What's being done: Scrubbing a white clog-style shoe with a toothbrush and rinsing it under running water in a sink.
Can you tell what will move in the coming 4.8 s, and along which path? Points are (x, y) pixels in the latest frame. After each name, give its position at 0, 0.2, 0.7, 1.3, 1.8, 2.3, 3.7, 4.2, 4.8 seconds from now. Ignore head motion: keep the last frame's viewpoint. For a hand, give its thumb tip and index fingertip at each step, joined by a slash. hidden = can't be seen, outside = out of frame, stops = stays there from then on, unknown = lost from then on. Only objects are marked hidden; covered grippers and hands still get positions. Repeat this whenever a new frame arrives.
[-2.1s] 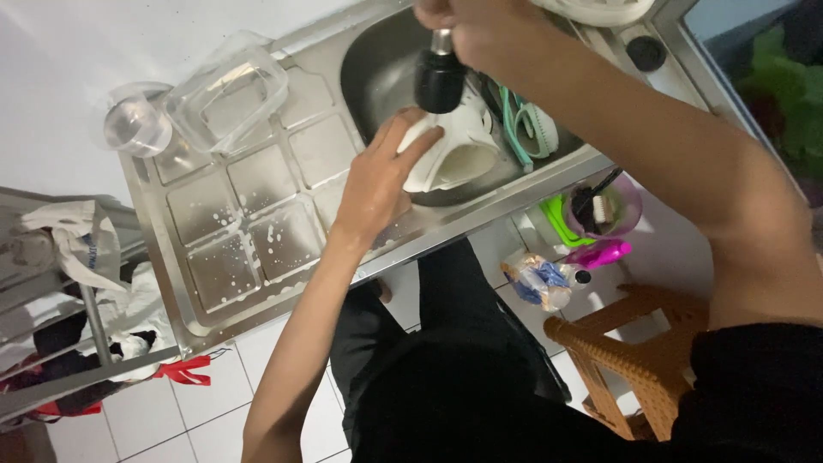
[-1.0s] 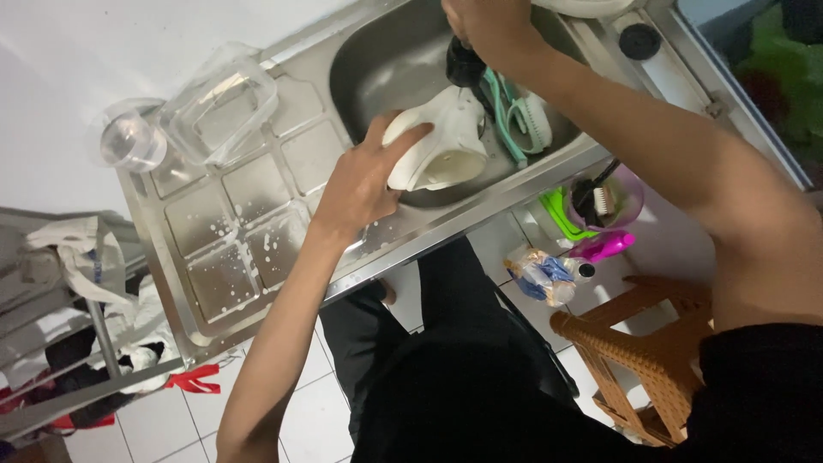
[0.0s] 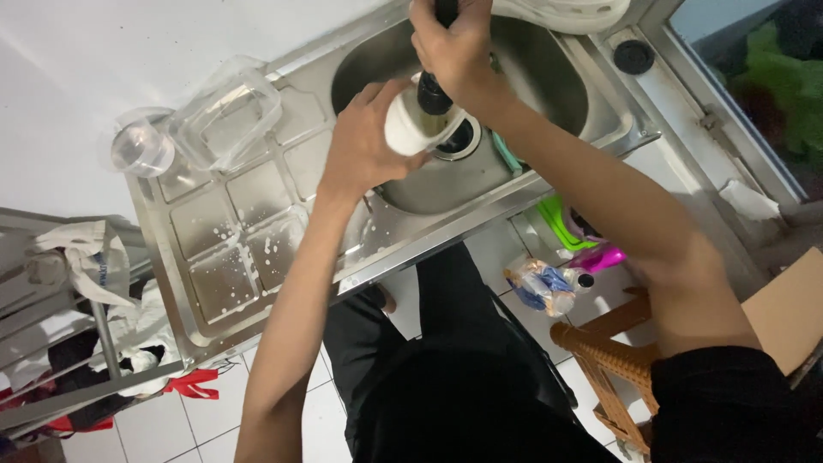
white clog shoe: (418, 122) (405, 127) (436, 139) (433, 133) (431, 129) (429, 129) (417, 128) (433, 129) (438, 128)
black flexible faucet sprayer: (435, 90) (432, 89) (430, 93) (456, 54) (453, 47) (426, 54) (439, 51) stops
left hand: (429, 157)/(414, 85) (405, 170)/(386, 87) (430, 177)/(420, 108) (426, 178)/(412, 108) (421, 175)/(412, 108) (419, 177)/(413, 108) (412, 174)/(398, 120) (419, 171)/(413, 112) (424, 173)/(420, 117)
right hand: (409, 4)/(450, 16) (406, 4)/(447, 16) outside/(434, 39) outside outside outside (428, 43)/(433, 54) (525, 71)/(522, 82) (497, 97)/(494, 75)

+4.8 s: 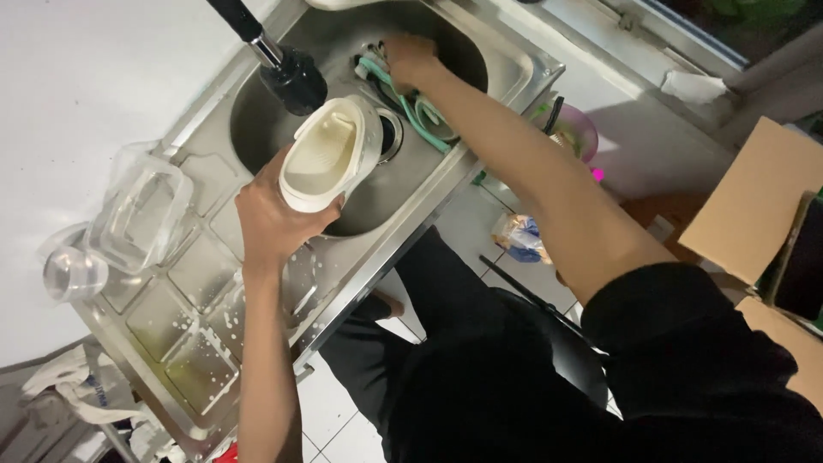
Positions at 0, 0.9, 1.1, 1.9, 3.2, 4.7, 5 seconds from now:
white clog shoe: (332, 152) (334, 150) (331, 149) (329, 154) (330, 158) (259, 251) (237, 305)
white and green toothbrush: hidden hidden (363, 62) (368, 60) (350, 78) (253, 151) (217, 214)
long-handled teal brush: (405, 105) (405, 105) (405, 105) (398, 77) (392, 119) stops
left hand: (337, 201)/(309, 148) (344, 197)/(311, 150) (341, 198)/(307, 145) (341, 203)/(304, 150) (342, 204)/(306, 156) (261, 301)/(205, 256) (246, 348)/(190, 307)
right hand: (405, 83)/(394, 63) (387, 71)/(385, 69) (378, 100)/(383, 69) (400, 80)/(394, 69) (355, 80)/(383, 85) (284, 207)/(272, 166) (255, 261)/(233, 231)

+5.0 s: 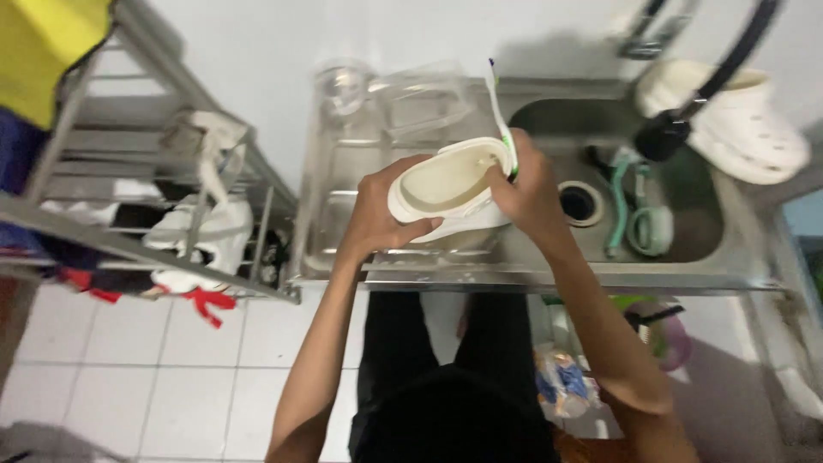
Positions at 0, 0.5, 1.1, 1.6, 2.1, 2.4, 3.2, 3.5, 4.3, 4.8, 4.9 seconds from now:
white clog shoe: (453, 190) (395, 190) (385, 178) (377, 184) (376, 176) (374, 172) (385, 169) (380, 171) (393, 153) (397, 128) (400, 123)
white and green toothbrush: (503, 122) (411, 77) (398, 76) (420, 93) (494, 131) (468, 201) (447, 220) (447, 234) (459, 220) (443, 164) (446, 160)
left hand: (440, 223)/(431, 163) (362, 233)/(338, 178) (367, 230)/(328, 170) (356, 251)/(324, 175) (411, 244)/(355, 182) (436, 225)/(371, 175) (438, 227)/(392, 183) (435, 224)/(390, 187) (440, 211)/(405, 168) (430, 182)/(413, 126) (426, 189)/(412, 125)
right hand: (489, 173)/(494, 142) (431, 87)/(442, 106) (417, 78)/(437, 91) (441, 93)/(456, 100) (492, 176)/(477, 149) (469, 243)/(459, 218) (461, 254)/(459, 220) (460, 261)/(455, 225) (467, 250)/(462, 214) (470, 188)/(452, 161) (466, 180)/(452, 151)

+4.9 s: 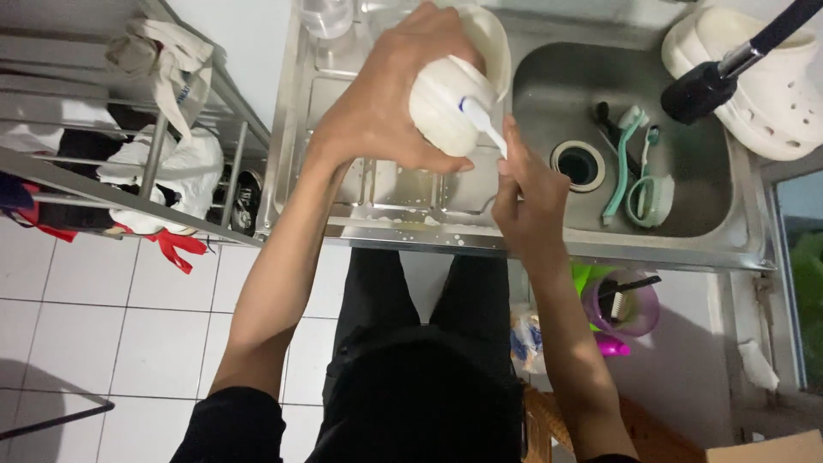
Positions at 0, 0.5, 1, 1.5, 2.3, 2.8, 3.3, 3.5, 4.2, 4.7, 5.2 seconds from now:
white clog shoe: (460, 80) (438, 76) (438, 76) (428, 78) (440, 92) (437, 97) (421, 86) (416, 102) (419, 116) stops
white and green toothbrush: (492, 134) (494, 119) (482, 129) (466, 124) (480, 118) (466, 146) (482, 135) (467, 129) (433, 171) (438, 153) (438, 147)
left hand: (472, 160)/(474, 84) (454, 154)/(459, 73) (442, 153)/(450, 75) (427, 162)/(439, 83) (446, 167)/(457, 93) (444, 162)/(456, 99) (431, 161)/(431, 84) (442, 167)/(413, 101) (397, 171)/(377, 113) (394, 176)/(374, 114) (408, 177)/(388, 118)
right hand: (509, 159)/(502, 124) (498, 163)/(505, 123) (487, 172)/(481, 140) (483, 150)/(472, 125) (512, 153)/(496, 116) (500, 166)/(484, 134) (498, 170)/(492, 133) (486, 165)/(481, 124) (473, 184)/(448, 160) (463, 177)/(453, 147) (479, 178)/(454, 146)

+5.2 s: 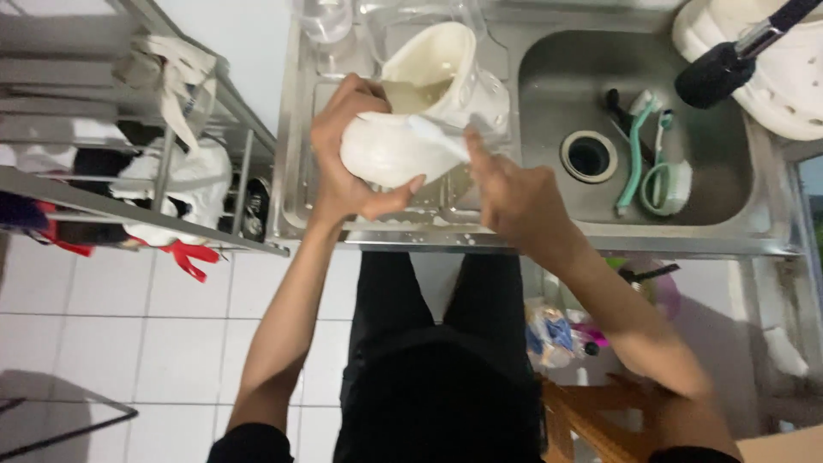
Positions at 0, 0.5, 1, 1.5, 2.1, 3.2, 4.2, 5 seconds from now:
white clog shoe: (424, 113) (427, 113) (411, 104) (414, 113) (410, 108) (403, 109) (408, 100) (410, 106)
white and green toothbrush: (450, 145) (467, 151) (469, 146) (480, 132) (453, 142) (483, 135) (471, 139) (468, 139)
left hand: (422, 179)/(399, 120) (425, 178)/(397, 120) (403, 168)/(377, 110) (408, 175)/(382, 118) (404, 176)/(380, 118) (391, 168)/(366, 118) (402, 164)/(365, 120) (409, 162)/(370, 124)
right hand: (494, 175)/(467, 143) (495, 165)/(474, 135) (494, 174)/(483, 140) (502, 168)/(485, 142) (485, 175)/(470, 138) (502, 188)/(486, 147) (501, 177)/(485, 137) (490, 182)/(484, 135)

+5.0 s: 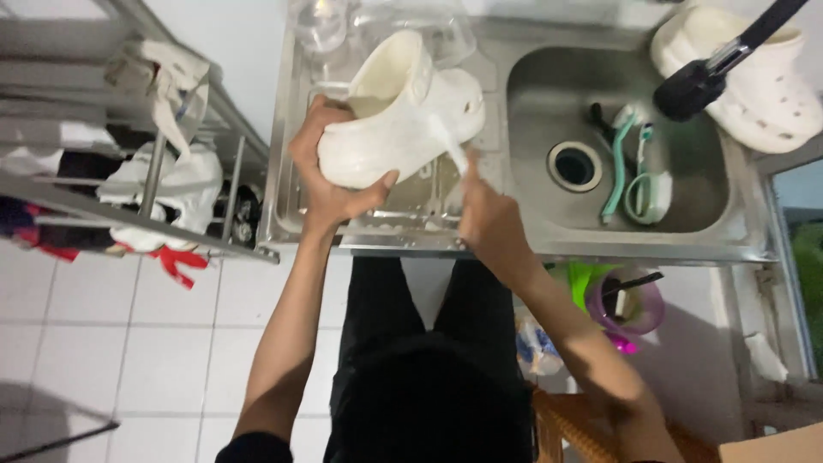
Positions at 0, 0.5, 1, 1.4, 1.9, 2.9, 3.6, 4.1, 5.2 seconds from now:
white clog shoe: (399, 118) (399, 122) (395, 126) (398, 130) (406, 123) (398, 134) (410, 137) (422, 137) (447, 151)
white and green toothbrush: (454, 150) (466, 155) (463, 134) (463, 141) (484, 146) (460, 166) (439, 184) (486, 167) (490, 202)
left hand: (398, 171)/(360, 134) (395, 175)/(354, 132) (393, 178)/(353, 143) (400, 185)/(360, 153) (406, 187)/(363, 155) (401, 197)/(365, 161) (418, 203)/(384, 165) (430, 214)/(401, 174) (491, 105)/(495, 116)
right hand: (475, 191)/(469, 147) (486, 193)/(477, 153) (462, 195)/(467, 150) (463, 209)/(455, 175) (490, 194)/(490, 156) (461, 217)/(458, 185) (454, 216)/(443, 185) (492, 202)/(482, 175) (498, 224)/(497, 202)

